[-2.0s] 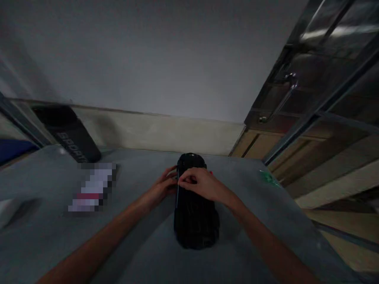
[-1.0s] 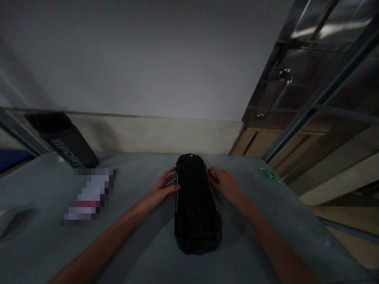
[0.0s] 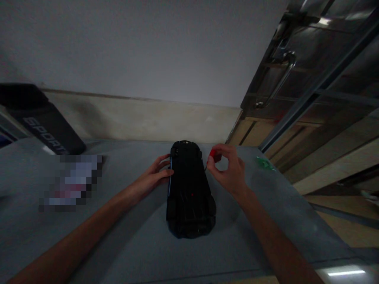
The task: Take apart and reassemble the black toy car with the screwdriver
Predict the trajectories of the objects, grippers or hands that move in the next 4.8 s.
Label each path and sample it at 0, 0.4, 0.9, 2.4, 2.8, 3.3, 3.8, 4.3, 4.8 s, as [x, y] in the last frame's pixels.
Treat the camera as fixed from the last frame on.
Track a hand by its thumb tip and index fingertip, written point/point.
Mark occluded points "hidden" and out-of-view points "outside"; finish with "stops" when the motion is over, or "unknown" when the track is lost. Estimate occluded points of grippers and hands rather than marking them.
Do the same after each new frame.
right hand: [209, 157]/[210, 150] [208, 157]/[213, 151] [207, 156]/[202, 153] [208, 157]/[200, 150] [207, 157]/[200, 152] [207, 158]/[199, 152] [210, 155]/[202, 147] [210, 156]/[202, 151] [209, 156]/[201, 152]

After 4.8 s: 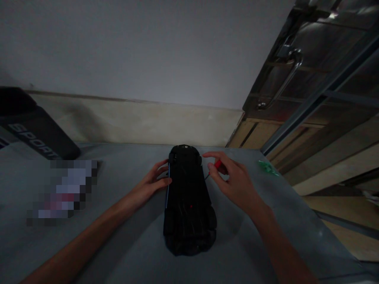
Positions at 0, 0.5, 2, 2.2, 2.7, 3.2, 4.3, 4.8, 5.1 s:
small red-handled screwdriver: [215, 167] [216, 168] [216, 166] [207, 165] [178, 171] [171, 168] [170, 166] [169, 167] [170, 169]
right hand: [210, 164]/[202, 160] [208, 163]/[203, 160] [212, 156]/[214, 164] [205, 158]/[206, 165] [172, 167]/[174, 171] [171, 172]/[167, 175] [164, 165]/[167, 171] [165, 166]/[166, 169] [167, 168]/[162, 169]

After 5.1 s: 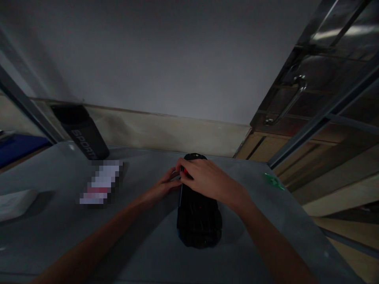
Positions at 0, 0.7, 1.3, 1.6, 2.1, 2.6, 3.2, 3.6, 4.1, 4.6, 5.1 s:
small red-handled screwdriver: [185, 173] [184, 172] [184, 173] [184, 173] [185, 174] [185, 173] [184, 173] [184, 172] [184, 172] [191, 166] [220, 191]
right hand: [183, 172]/[178, 173] [179, 170]/[179, 171] [181, 173]/[177, 173] [178, 171]/[178, 172] [180, 171]/[178, 172] [182, 172]/[178, 171] [181, 172]/[176, 172] [180, 172]/[176, 172] [179, 170]/[178, 171] [188, 159]/[190, 164] [215, 180]/[215, 185]

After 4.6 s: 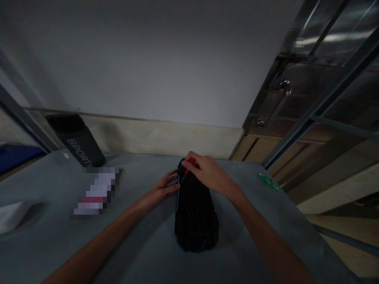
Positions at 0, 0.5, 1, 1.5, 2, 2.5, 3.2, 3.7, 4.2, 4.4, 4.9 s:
small red-handled screwdriver: [187, 170] [217, 193] [217, 188] stops
left hand: [181, 184]/[181, 170] [180, 185]/[183, 171] [180, 183]/[180, 168] [177, 185]/[178, 178] [177, 185]/[178, 181] [177, 185]/[177, 183] stops
right hand: [184, 163]/[186, 168] [212, 183]/[213, 187] [211, 181]/[211, 181] stops

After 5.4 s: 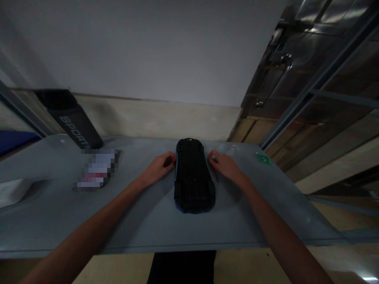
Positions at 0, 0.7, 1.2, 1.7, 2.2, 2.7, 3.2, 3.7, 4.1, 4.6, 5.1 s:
small red-handled screwdriver: [215, 168] [215, 167] [215, 168] [214, 168] [215, 168] [212, 155] [214, 151] [212, 151] stops
left hand: [175, 164]/[175, 164] [175, 164]/[175, 164] [175, 164]/[175, 164] [175, 163]/[174, 164] [175, 155]/[174, 148] [182, 162]/[175, 143] stops
right hand: [209, 159]/[208, 160] [210, 159]/[208, 160] [209, 160]/[208, 160] [209, 160]/[208, 160] [210, 162]/[208, 160] [210, 150]/[208, 148] [215, 145]/[216, 141] [212, 147]/[211, 142] [206, 150]/[208, 143] [207, 151]/[201, 143] [207, 151]/[203, 143]

